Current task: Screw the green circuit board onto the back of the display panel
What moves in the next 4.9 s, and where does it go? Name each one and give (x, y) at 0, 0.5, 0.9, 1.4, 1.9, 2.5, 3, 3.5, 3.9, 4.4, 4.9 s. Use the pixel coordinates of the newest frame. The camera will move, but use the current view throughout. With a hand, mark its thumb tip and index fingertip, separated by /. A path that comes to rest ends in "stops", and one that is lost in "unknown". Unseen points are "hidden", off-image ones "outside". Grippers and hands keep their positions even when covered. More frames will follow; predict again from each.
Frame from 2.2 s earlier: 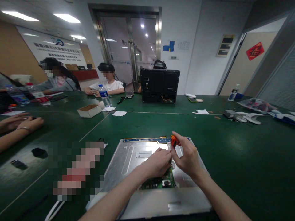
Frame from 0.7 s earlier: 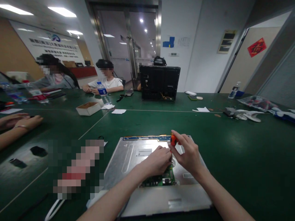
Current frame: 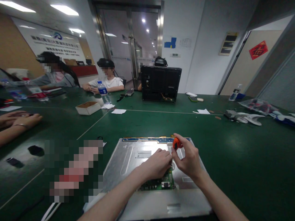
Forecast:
orange-handled screwdriver: (175, 147) (176, 149) (176, 148) (175, 147) (175, 147) (175, 148) (176, 149) (177, 148) (177, 149) (179, 148) (182, 146)

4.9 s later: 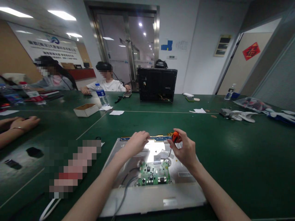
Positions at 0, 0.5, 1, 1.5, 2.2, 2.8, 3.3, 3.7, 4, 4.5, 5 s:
orange-handled screwdriver: (174, 141) (175, 141) (179, 139) (191, 154) (189, 158) (189, 159) (189, 159) (188, 160) (185, 161) (182, 154) (182, 161)
left hand: (114, 143)/(116, 143) (120, 154)/(123, 155) (125, 169)/(129, 172) (133, 178)/(136, 181) (133, 180)/(137, 183) (133, 181)/(137, 180) (132, 180)/(135, 179) (132, 180)/(136, 183) stops
right hand: (136, 141)/(139, 132) (136, 141)/(140, 132) (139, 140)/(142, 131) (149, 152)/(154, 142) (149, 155)/(155, 145) (150, 157)/(156, 147) (149, 157)/(156, 148) (149, 158)/(155, 149) (146, 161)/(150, 150) (144, 153)/(145, 141) (145, 162)/(147, 149)

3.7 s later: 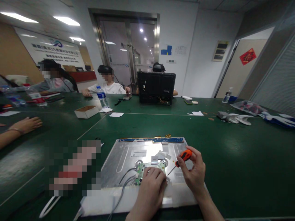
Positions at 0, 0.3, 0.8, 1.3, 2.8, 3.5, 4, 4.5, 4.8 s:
orange-handled screwdriver: (181, 160) (178, 160) (175, 153) (174, 160) (171, 163) stops
right hand: (145, 159)/(150, 150) (142, 161)/(145, 150) (140, 154)/(140, 142) (140, 162)/(142, 149) (136, 168)/(135, 155) (132, 168)/(135, 157) (136, 168)/(135, 154) (138, 168)/(135, 154) (134, 168)/(135, 156)

